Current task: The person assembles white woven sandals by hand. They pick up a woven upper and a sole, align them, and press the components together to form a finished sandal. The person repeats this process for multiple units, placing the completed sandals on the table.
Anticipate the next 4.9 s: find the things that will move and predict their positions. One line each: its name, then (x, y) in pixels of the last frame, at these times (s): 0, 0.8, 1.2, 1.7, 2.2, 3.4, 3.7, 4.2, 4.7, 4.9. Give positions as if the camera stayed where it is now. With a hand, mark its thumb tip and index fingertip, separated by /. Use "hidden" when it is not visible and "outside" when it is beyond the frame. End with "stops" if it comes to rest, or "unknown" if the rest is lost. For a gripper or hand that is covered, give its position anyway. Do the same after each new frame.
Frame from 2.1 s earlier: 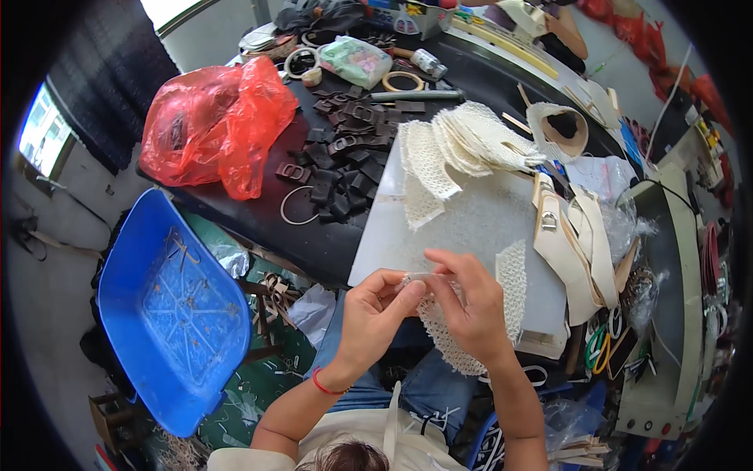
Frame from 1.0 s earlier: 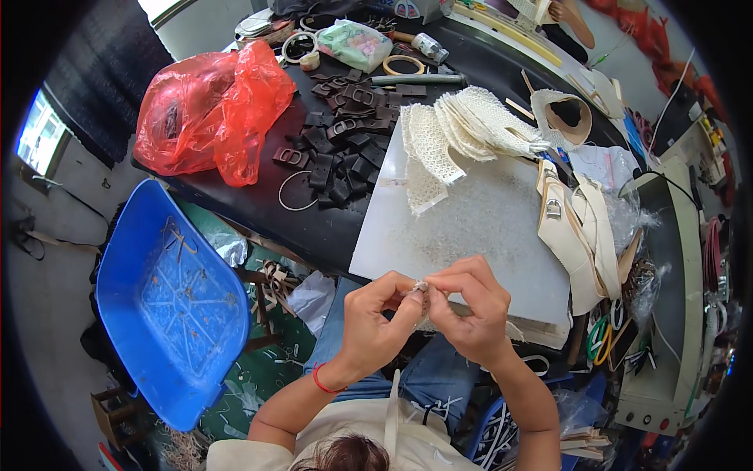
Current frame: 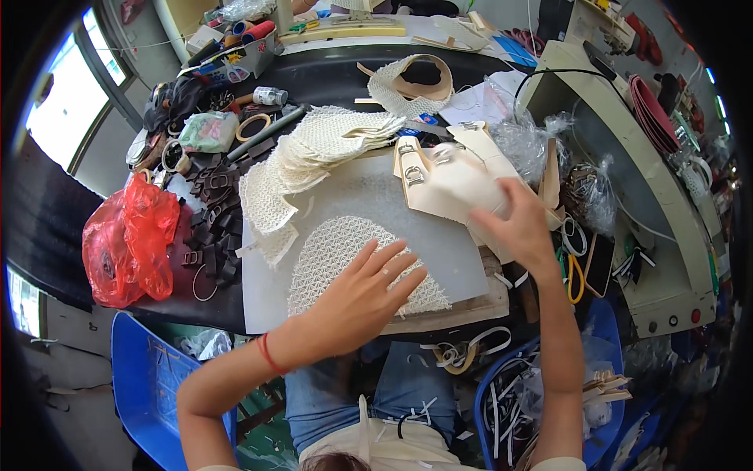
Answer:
white woven sandal upper: (344, 250) (353, 253) (353, 253) (353, 253) (353, 253) (386, 273) (384, 271) (363, 287) (357, 299) (361, 298)
cream leather strap with buckle: (465, 188) (390, 403) (377, 411) (384, 421) (397, 400) (411, 373) (416, 371) (403, 373) (397, 386) (396, 387)
left hand: (404, 309)/(429, 278) (397, 378)/(419, 381) (378, 390)/(399, 390) (397, 402)/(412, 404) (377, 416)/(373, 398) (381, 373)/(389, 356) (387, 383)/(388, 357) (378, 392)/(385, 365) stops
right hand: (484, 209)/(505, 183) (414, 395)/(403, 372) (401, 404)/(389, 395) (394, 422)/(390, 432) (400, 422)/(388, 362) (409, 372)/(417, 355) (415, 372)/(422, 354) (408, 374)/(420, 348) (412, 356)/(395, 347) (411, 373)/(392, 363)

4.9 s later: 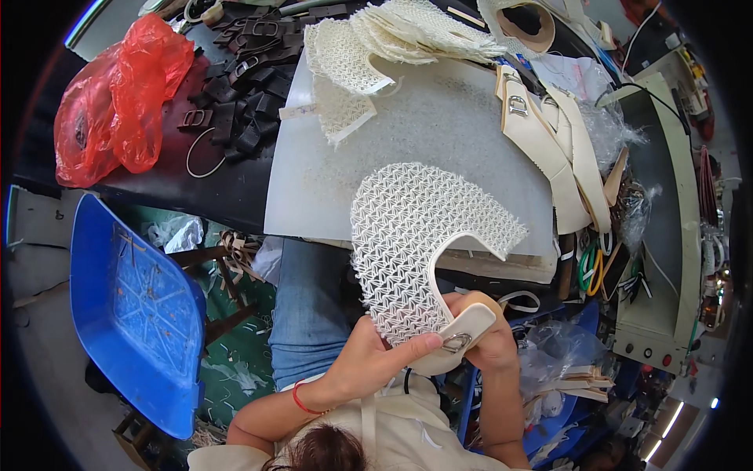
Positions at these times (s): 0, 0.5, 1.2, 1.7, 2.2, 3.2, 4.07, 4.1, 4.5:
white woven sandal upper: (414, 217) (409, 212) (397, 156) (474, 148) (503, 89) (467, 86) (407, 280) (409, 278) (365, 331)
cream leather strap with buckle: (455, 339) (448, 334) (464, 320) (625, 281) (394, 58) (441, 242) (552, 373) (552, 367) (562, 292)
left hand: (443, 340)/(445, 310) (430, 331)/(434, 308) (420, 287)/(424, 284) (542, 404)/(567, 378) (455, 370)/(473, 359) (393, 303)/(444, 302) (413, 138)/(414, 93) (400, 140)/(400, 90) (286, 298)/(268, 266)
right hand: (462, 323)/(445, 306) (459, 315)/(452, 297) (499, 395)/(506, 384) (667, 336)/(666, 331) (526, 332)/(472, 320) (459, 227)/(438, 208) (627, 336)/(622, 334) (624, 334)/(620, 330) (609, 317)/(614, 299)

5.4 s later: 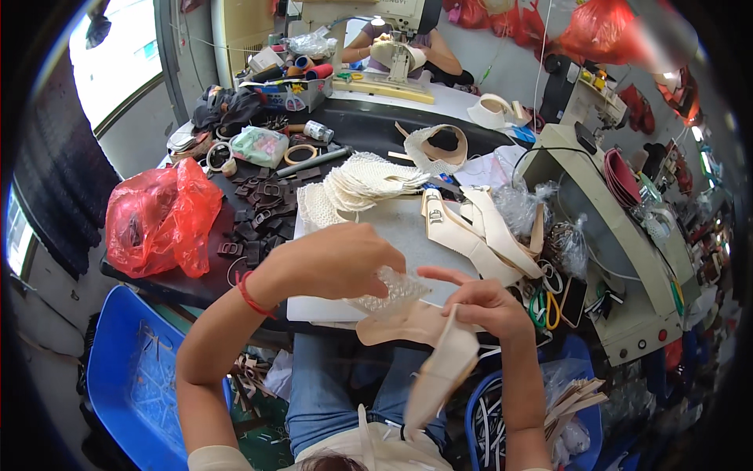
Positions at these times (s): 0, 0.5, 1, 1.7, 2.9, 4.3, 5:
white woven sandal upper: (391, 290) (360, 305) (359, 300) (361, 304) (384, 299) (374, 312) (383, 305)
cream leather strap with buckle: (445, 359) (410, 380) (408, 351) (409, 348) (400, 374) (348, 377) (325, 365)
left hand: (380, 293)/(392, 272) (373, 323)/(384, 327) (378, 309)/(391, 308) (380, 313)/(394, 312) (391, 368)/(387, 330) (359, 378)/(364, 365) (361, 365)/(365, 348)
right hand: (457, 313)/(444, 313) (424, 334)/(415, 335) (424, 321)/(433, 308) (427, 316)/(433, 304) (414, 334)/(429, 347) (390, 364)/(394, 354) (393, 383)/(399, 371)

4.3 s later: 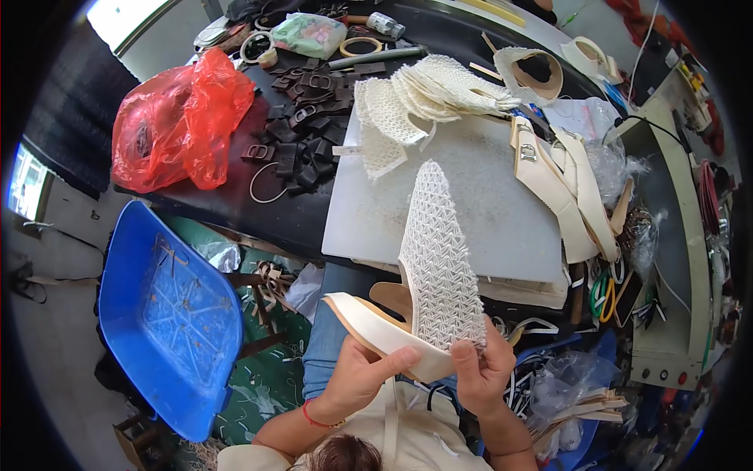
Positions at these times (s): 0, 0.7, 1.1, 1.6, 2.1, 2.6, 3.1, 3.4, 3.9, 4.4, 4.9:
white woven sandal upper: (439, 259) (450, 256) (595, 51) (504, 8) stops
cream leather strap with buckle: (388, 336) (361, 321) (540, 86) (530, 17) stops
white woven sandal upper: hidden hidden (473, 53) (446, 77) (479, 88) (461, 312) (448, 336) (439, 357) (487, 290) (445, 287) (400, 280)
left hand: (408, 352)/(414, 330) (417, 344)/(425, 317) (407, 154)/(411, 128) (464, 106)/(467, 106) (490, 80)/(481, 79) (477, 259)/(474, 254) (469, 276)/(468, 273) (471, 289)/(468, 288) (465, 261)/(459, 234) (393, 259)/(390, 248) (380, 255)/(386, 264)
right hand: (451, 343)/(457, 326) (447, 365)/(458, 352) (602, 110)/(617, 96) (543, 105)/(546, 97) (548, 196)/(547, 188) (503, 268)/(503, 256) (493, 285)/(497, 263) (484, 294)/(487, 279) (484, 314)/(496, 291) (484, 244)/(506, 210) (399, 256)/(391, 242)

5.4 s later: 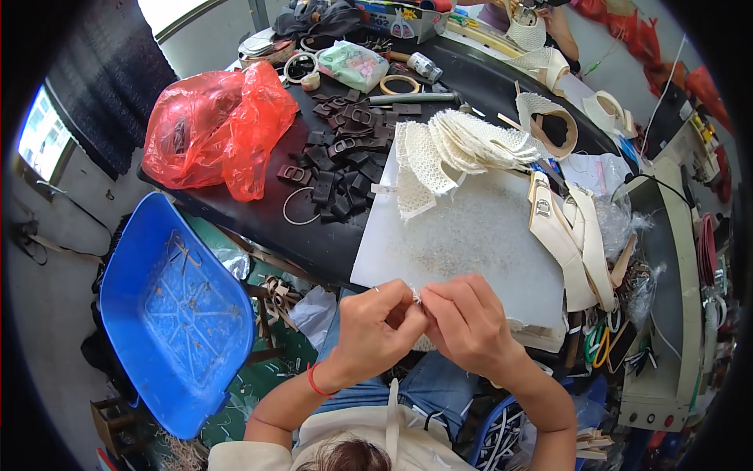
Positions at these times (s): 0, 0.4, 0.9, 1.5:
white woven sandal upper: (424, 336) (432, 349) (448, 269) (506, 243)
left hand: (415, 305)/(406, 308) (424, 313)/(424, 308) (458, 216)/(477, 208) (494, 319)/(523, 292)
right hand: (431, 311)/(428, 294) (440, 311)/(443, 299) (561, 339)/(563, 330) (588, 243)/(607, 234)

